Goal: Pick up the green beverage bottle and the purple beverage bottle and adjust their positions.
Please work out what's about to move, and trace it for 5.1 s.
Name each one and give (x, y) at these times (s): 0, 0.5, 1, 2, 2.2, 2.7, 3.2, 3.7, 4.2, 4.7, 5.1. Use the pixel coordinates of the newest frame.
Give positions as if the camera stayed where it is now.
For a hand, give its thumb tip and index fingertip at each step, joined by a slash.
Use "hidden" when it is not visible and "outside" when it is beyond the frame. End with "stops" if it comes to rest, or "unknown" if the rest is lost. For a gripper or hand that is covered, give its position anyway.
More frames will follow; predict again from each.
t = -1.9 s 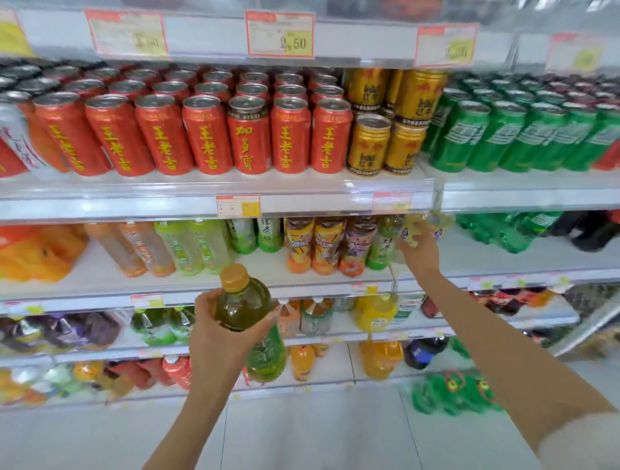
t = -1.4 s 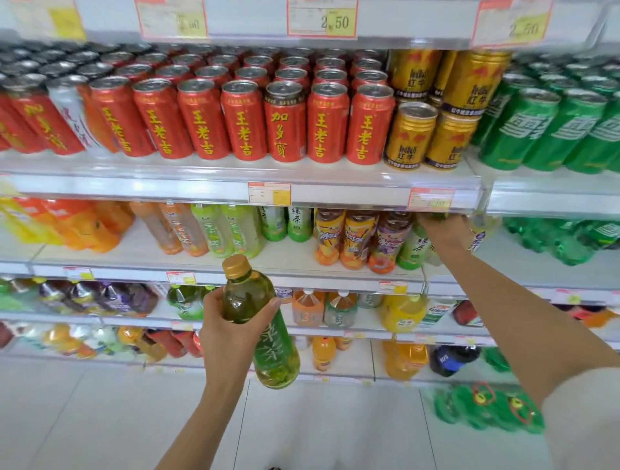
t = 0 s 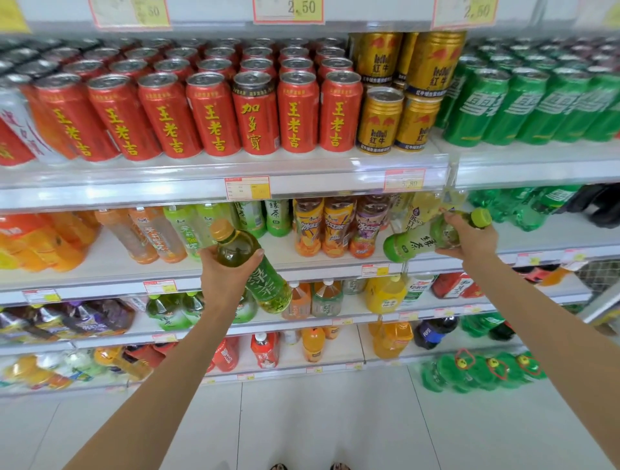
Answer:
green tea bottle with gold cap: (253, 267) (218, 278) (154, 325) (196, 250) (218, 173) (216, 80) (250, 93) (318, 224) (312, 266) (315, 272) (305, 279)
green tea bottle with lime cap and white-green label: (433, 235) (325, 241) (256, 230) (251, 232) stops
iced tea bottle with purple cap: hidden hidden hidden outside outside outside outside (458, 205) (429, 226) (401, 222) (396, 223)
left hand: (265, 249)/(227, 245) (240, 261)/(192, 253) (180, 318)/(127, 306) (210, 236)/(189, 206) (246, 140)/(202, 115) outside (274, 15)/outside (342, 209)/(305, 181) (328, 259)/(292, 231) (325, 268)/(293, 241) (317, 272)/(280, 251)
right hand: (442, 216)/(457, 220) (330, 237)/(338, 215) (240, 231)/(257, 213) (267, 226)/(265, 223) (336, 64)/(324, 52) outside outside (437, 195)/(477, 148) (418, 224)/(445, 209) (389, 217)/(411, 195) (382, 220)/(411, 192)

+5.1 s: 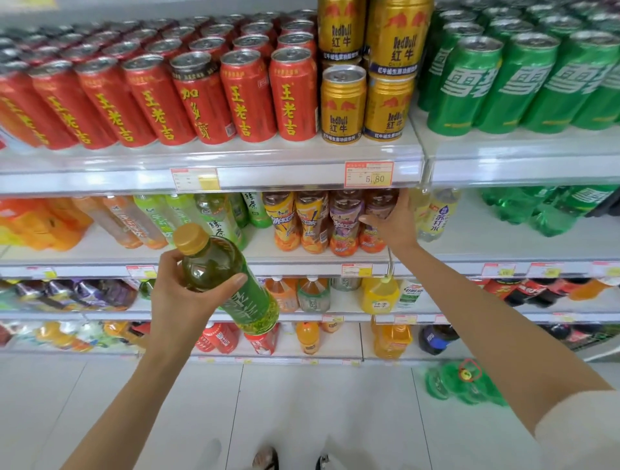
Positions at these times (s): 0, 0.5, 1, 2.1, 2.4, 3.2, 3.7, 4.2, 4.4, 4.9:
green tea bottle with gold cap: (229, 281) (196, 300) (141, 301) outside outside (17, 200) (114, 236) (218, 277) (211, 313) (152, 394)
iced tea bottle with purple cap: outside outside outside outside outside (285, 102) (398, 237) (418, 278) (384, 290) (261, 327)
left hand: (242, 274)/(205, 249) (213, 296)/(169, 268) (156, 297)/(117, 272) outside outside unknown
right hand: (357, 217)/(396, 186) (337, 236)/(390, 226) (342, 233)/(388, 229) outside outside unknown

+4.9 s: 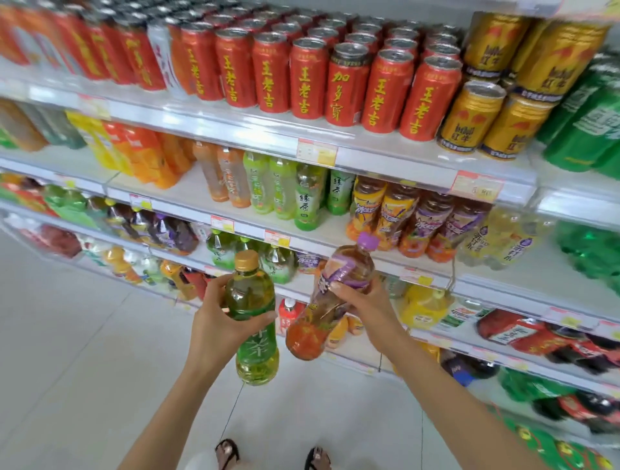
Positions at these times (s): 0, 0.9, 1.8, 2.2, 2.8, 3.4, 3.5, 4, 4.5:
green tea bottle with gold cap: (253, 318) outside outside outside outside outside outside outside outside
iced tea bottle with purple cap: (332, 298) (109, 283) outside outside outside outside outside outside outside
left hand: (281, 318)/(241, 278) outside outside outside outside outside outside outside outside
right hand: (327, 290)/(341, 269) (75, 282)/(104, 242) outside outside outside outside outside outside outside

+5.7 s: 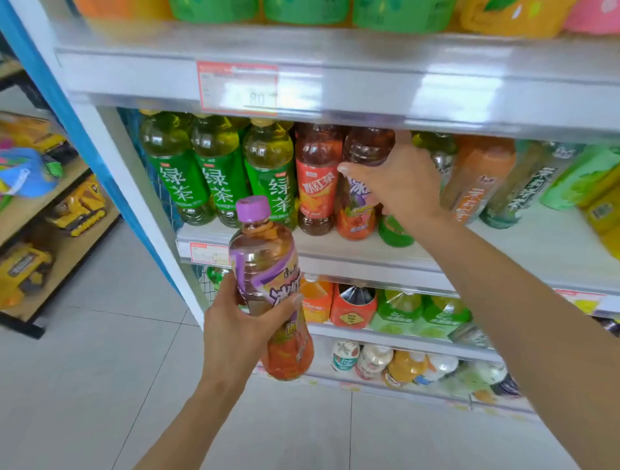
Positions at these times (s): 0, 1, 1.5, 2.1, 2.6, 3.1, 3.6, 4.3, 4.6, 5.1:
iced tea bottle with purple cap: (272, 291) (270, 327) (273, 328) (267, 328) (329, 268) (378, 205) (366, 192) (363, 185) (355, 188) (355, 188)
iced tea bottle with purple cap: (362, 184) (371, 191) (364, 186) (361, 175) (353, 153) (353, 153) (353, 153) hidden hidden hidden
left hand: (303, 301)/(269, 275) (297, 336)/(259, 311) (301, 338)/(261, 304) (296, 345)/(255, 320) (358, 305)/(320, 266) (354, 261)/(339, 205) (292, 260)/(282, 239) (336, 250)/(345, 239) (429, 241)/(394, 204) (439, 201)/(397, 186)
right hand: (340, 158)/(389, 129) (347, 191)/(397, 157) (353, 206)/(401, 179) (357, 206)/(376, 205) (324, 346)/(351, 253) (346, 233)/(414, 181) (342, 200)/(392, 165) (349, 218)/(374, 215) (463, 274)/(462, 256) (539, 330)/(535, 316)

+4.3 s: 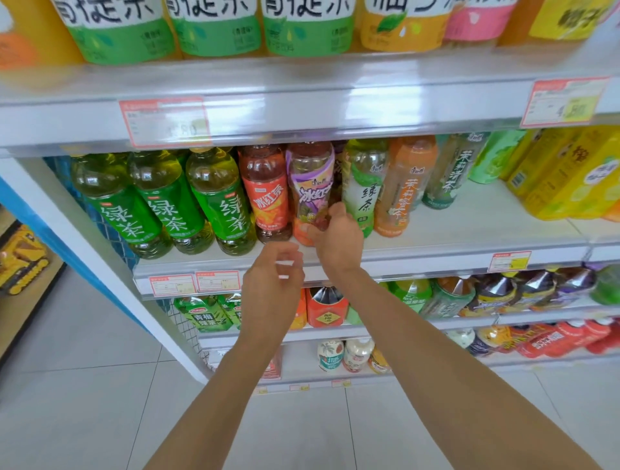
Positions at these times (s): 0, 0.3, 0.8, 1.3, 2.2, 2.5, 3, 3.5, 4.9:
green tea bottle with lime cap and white-green label: (363, 188) (363, 188) (380, 184) (417, 204) hidden hidden hidden hidden outside
left hand: (295, 259)/(300, 247) (378, 233)/(342, 205) (381, 195)/(342, 187) (405, 230)/(354, 202) outside outside outside outside outside
right hand: (304, 224)/(327, 217) (411, 257)/(407, 242) (479, 294)/(473, 282) (498, 302)/(499, 286) outside outside outside outside outside

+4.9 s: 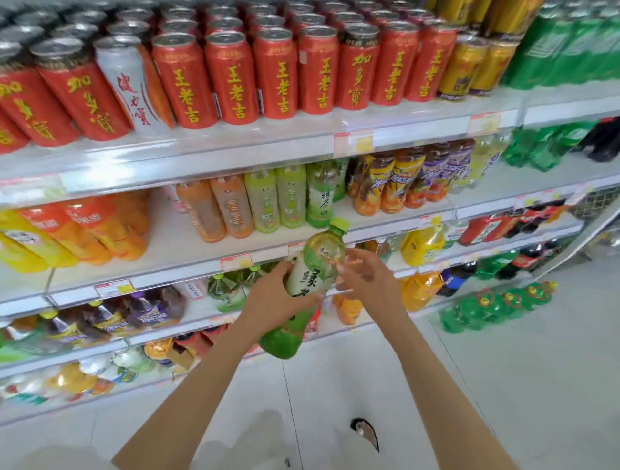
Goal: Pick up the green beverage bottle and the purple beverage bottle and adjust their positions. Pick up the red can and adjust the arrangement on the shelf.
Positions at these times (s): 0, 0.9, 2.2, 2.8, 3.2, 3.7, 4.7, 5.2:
green tea bottle with lime cap and white-green label: (305, 288) (380, 181) (354, 187) stops
left hand: (326, 296)/(303, 271) (289, 266)/(288, 265) (294, 268)/(298, 265) (351, 268)/(350, 255) (366, 248)/(368, 234) (367, 196)/(362, 184) (329, 89)/(319, 74) (322, 85)/(308, 51)
right hand: (337, 267)/(340, 252) (369, 189)/(396, 160) (351, 180)/(368, 157) (381, 269)/(376, 261) (400, 252)/(396, 246) (401, 199)/(400, 191) (416, 124)/(414, 120) (428, 119)/(423, 116)

